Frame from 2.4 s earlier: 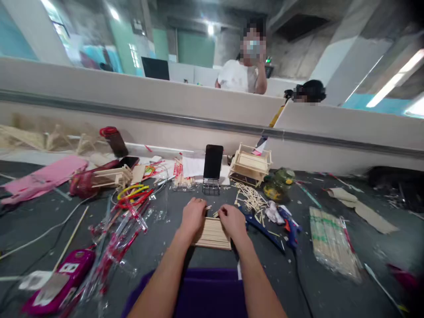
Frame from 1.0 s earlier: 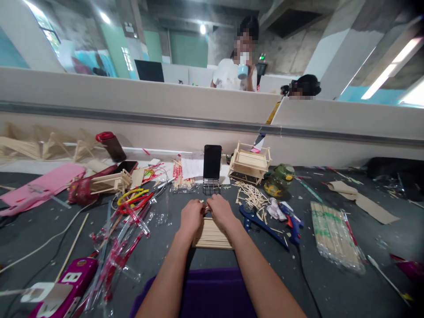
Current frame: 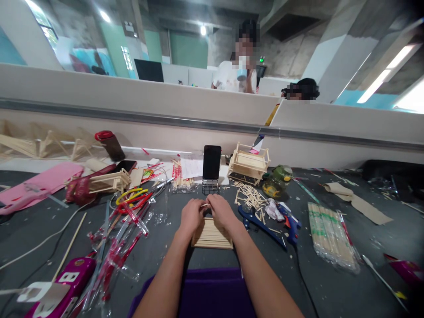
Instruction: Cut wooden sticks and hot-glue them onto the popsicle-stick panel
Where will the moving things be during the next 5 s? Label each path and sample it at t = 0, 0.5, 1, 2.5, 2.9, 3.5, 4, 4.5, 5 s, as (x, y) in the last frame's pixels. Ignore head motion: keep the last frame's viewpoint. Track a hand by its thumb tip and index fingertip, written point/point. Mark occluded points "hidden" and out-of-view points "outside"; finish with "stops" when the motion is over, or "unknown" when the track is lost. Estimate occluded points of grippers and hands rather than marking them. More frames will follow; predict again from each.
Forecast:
small bunch of short wooden sticks: hidden (203, 203) (208, 201) (211, 200) (218, 207) (221, 207) (221, 209) (223, 206) (223, 206)
right hand: (211, 205)/(207, 205) (209, 201)/(206, 201) (213, 199)/(212, 202) (212, 199)/(213, 200) (220, 207)/(219, 204) (222, 207)/(222, 204) (223, 207)/(222, 205) (228, 203)/(227, 202) (227, 203)/(226, 202)

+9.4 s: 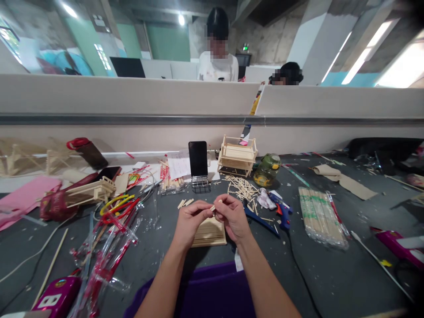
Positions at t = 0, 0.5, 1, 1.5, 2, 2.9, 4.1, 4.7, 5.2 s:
left hand: (213, 211)/(214, 208) (212, 210)/(212, 207) (208, 212)/(209, 210) (211, 214)/(211, 209) (212, 212)/(212, 208) (211, 213)/(212, 212) (217, 214)/(219, 214) (187, 199)/(187, 193) (194, 202)/(195, 197)
right hand: (217, 204)/(218, 204) (213, 204)/(215, 204) (211, 207)/(212, 204) (215, 205)/(216, 205) (215, 203)/(216, 204) (208, 209)/(208, 208) (224, 213)/(221, 207) (205, 198)/(203, 200) (206, 200)/(205, 203)

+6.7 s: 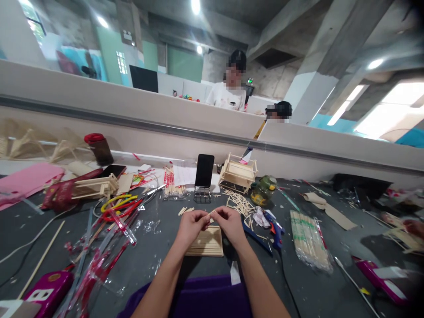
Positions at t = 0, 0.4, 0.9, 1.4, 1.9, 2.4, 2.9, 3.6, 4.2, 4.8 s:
blue hand cutters: (250, 232) (250, 232) (250, 232) (250, 232) (238, 230) (240, 226) (229, 216) (236, 226) (230, 242) (224, 237)
small bunch of short wooden sticks: (209, 216) (213, 218) (215, 219) (217, 222) (222, 222) (227, 224) (225, 215) (222, 218) (219, 220) hidden
left hand: (213, 216)/(212, 221) (216, 219)/(215, 228) (219, 222)/(219, 217) (221, 225)/(221, 225) (225, 226)/(223, 231) (231, 228)/(230, 232) (228, 221)/(229, 218) (226, 223)/(226, 226) (226, 234)/(225, 242) (221, 228)/(220, 235)
right hand: (212, 213)/(212, 215) (215, 218)/(215, 220) (218, 218)/(217, 221) (220, 221)/(219, 225) (245, 226)/(242, 220) (260, 229)/(256, 226) (242, 223)/(239, 214) (244, 247)/(243, 217) (247, 263)/(240, 231) (241, 257)/(234, 226)

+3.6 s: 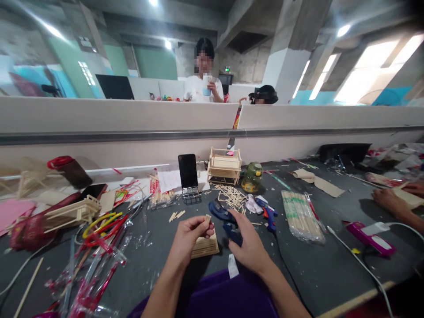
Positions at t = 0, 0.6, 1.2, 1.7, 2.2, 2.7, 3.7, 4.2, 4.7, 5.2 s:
blue hand cutters: (226, 221) (223, 238) (216, 234) (213, 219) (213, 224) (212, 224) (215, 228) (236, 216) (217, 223) (216, 224)
left hand: (211, 223)/(212, 225) (213, 234)/(213, 241) (208, 228)/(208, 236) (204, 213)/(205, 217) (205, 217)/(205, 222) (205, 218)/(204, 224) (206, 219)/(205, 226) (208, 214)/(208, 220) (209, 216)/(207, 225) (206, 219)/(205, 226)
right hand: (234, 241)/(229, 212) (240, 256)/(227, 226) (233, 252)/(221, 223) (227, 234)/(218, 209) (226, 237)/(217, 212) (226, 239)/(217, 214) (221, 238)/(217, 229) (230, 223)/(230, 212) (225, 231)/(223, 214) (224, 230)/(222, 218)

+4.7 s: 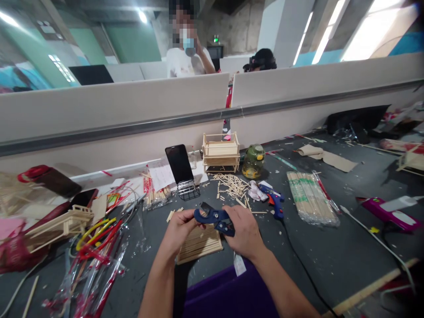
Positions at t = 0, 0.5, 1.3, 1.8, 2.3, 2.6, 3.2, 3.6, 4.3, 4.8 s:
blue hand cutters: (217, 218) (216, 219) (239, 202) (227, 203) (231, 203) (232, 202) (230, 202) (228, 199) (225, 205) (225, 204)
small bunch of short wooden sticks: hidden hidden (203, 212) (202, 214) (213, 212) (214, 213) (213, 212) (214, 215) (208, 217) (209, 219)
left hand: (205, 216)/(205, 226) (203, 219)/(202, 227) (205, 212)/(207, 212) (198, 213)/(203, 207) (206, 218)/(212, 211) (208, 220)/(215, 215) (209, 218)/(215, 215) (215, 219)/(216, 217) (210, 221)/(212, 220) (211, 222)/(212, 222)
right hand: (227, 228)/(223, 210) (225, 227)/(222, 214) (227, 212)/(229, 206) (214, 206)/(217, 203) (216, 207)/(221, 202) (217, 210)/(222, 203) (216, 208)/(222, 203) (214, 214)/(219, 206) (213, 217)/(216, 210) (211, 218)/(215, 211)

